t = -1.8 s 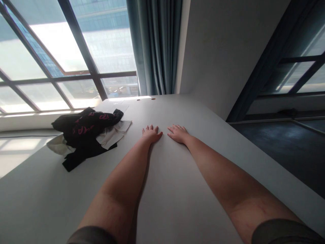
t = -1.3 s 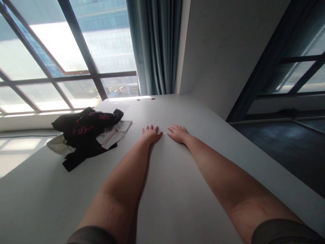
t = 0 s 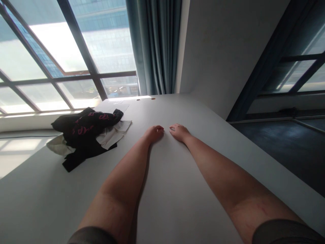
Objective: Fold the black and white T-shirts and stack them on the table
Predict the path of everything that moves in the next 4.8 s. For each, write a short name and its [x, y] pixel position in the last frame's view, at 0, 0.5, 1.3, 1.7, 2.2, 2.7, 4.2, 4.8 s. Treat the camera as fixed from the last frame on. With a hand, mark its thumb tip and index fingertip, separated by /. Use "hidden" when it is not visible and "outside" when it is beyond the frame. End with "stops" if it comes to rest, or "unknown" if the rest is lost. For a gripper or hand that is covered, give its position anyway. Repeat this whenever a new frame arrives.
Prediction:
left hand: [161, 130]/[164, 130] [163, 133]/[165, 131] [161, 132]/[161, 132] [160, 131]/[160, 131] [156, 130]/[155, 130] [152, 123]/[154, 127] [125, 118]/[126, 123] [98, 126]/[86, 116]
right hand: [170, 131]/[169, 128] [169, 132]/[169, 128] [167, 133]/[167, 135] [167, 134]/[166, 134] [167, 134]/[166, 135] [169, 129]/[171, 133] stops

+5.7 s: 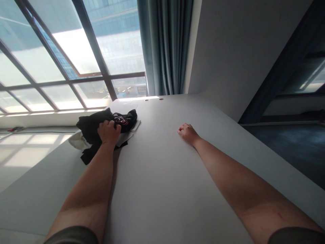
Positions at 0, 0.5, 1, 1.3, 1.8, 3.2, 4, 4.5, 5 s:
black T-shirt with pink print: [105, 124] [109, 126] [118, 128] [134, 130] [137, 131] [146, 130] [144, 130] [154, 136] [167, 142]
left hand: [117, 125]/[114, 125] [118, 124]/[115, 128] [138, 125]/[135, 129] [154, 138]/[149, 140] [158, 140]/[153, 144] [151, 130]/[147, 136] [151, 133]/[147, 137] [166, 141]/[158, 147] [176, 151]/[167, 154]
right hand: [179, 131]/[178, 132] [178, 131]/[178, 133] [178, 131]/[178, 132] [178, 130]/[178, 131] [178, 130]/[178, 131] [178, 128]/[175, 132] [178, 129]/[175, 131] [184, 123]/[181, 127] [182, 127]/[178, 127]

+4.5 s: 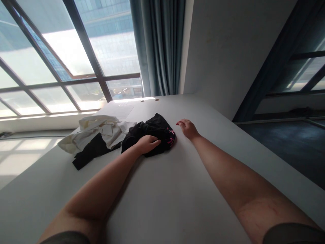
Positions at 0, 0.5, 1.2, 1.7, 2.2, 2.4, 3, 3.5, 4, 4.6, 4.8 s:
black T-shirt with pink print: [150, 136] [163, 142] stops
left hand: [162, 141]/[154, 147] [172, 150]/[163, 154] stops
right hand: [179, 122]/[177, 126] [177, 126]/[174, 126] [174, 132]/[171, 130] [174, 132]/[171, 130] [174, 132]/[174, 132] [174, 132]/[174, 133] [174, 131]/[176, 134] [174, 131]/[176, 134] [173, 123]/[172, 126] [164, 134]/[164, 135] [164, 134]/[167, 136]

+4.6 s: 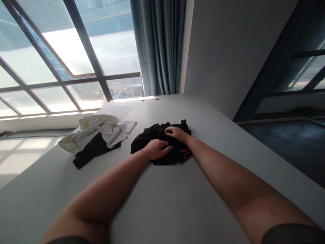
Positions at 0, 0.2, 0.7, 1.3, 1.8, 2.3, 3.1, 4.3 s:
left hand: [172, 148]/[163, 151] [172, 147]/[164, 151] [165, 139]/[163, 137] [155, 135]/[154, 130] [148, 132]/[145, 124] [150, 133]/[151, 131] [150, 131]/[149, 135] [143, 130]/[143, 124]
right hand: [164, 134]/[164, 135] [164, 134]/[167, 136] [163, 130]/[172, 137] [164, 138]/[163, 135] [173, 125]/[171, 126] unknown

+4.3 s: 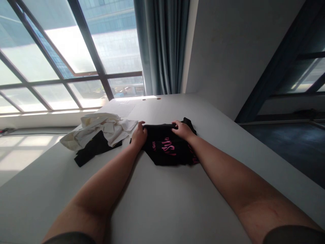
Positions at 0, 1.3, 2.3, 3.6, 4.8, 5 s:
black T-shirt with pink print: [167, 144] [168, 142] [167, 140] [176, 139] stops
left hand: [145, 129]/[145, 123] [144, 126]/[143, 128] [139, 131]/[139, 126] [151, 133]/[151, 129] [157, 132]/[157, 130] [158, 135]/[158, 132]
right hand: [172, 129]/[172, 124] [183, 126]/[183, 124] [188, 120]/[188, 121] [161, 139]/[156, 136] [167, 135]/[159, 131] [166, 134]/[161, 133]

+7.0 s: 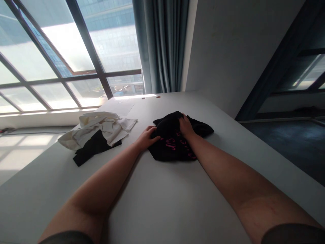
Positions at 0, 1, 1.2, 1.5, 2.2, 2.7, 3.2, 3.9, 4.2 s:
black T-shirt with pink print: [176, 138] [174, 138] [174, 138] [174, 138] [176, 139] [177, 138] [174, 149] [174, 149] [174, 145]
left hand: [160, 138]/[160, 130] [151, 128]/[151, 128] [150, 128]/[149, 128] [155, 133]/[153, 129] [160, 144]/[158, 137] [150, 132]/[145, 131] [148, 132]/[144, 128] [148, 132]/[144, 124] [150, 129]/[146, 121]
right hand: [178, 114]/[175, 116] [168, 128]/[165, 124] [170, 122]/[171, 120] [170, 125]/[170, 123] [168, 130]/[170, 128] [173, 132]/[177, 130] [167, 144]/[174, 142] [171, 140]/[172, 137] [183, 128]/[185, 126]

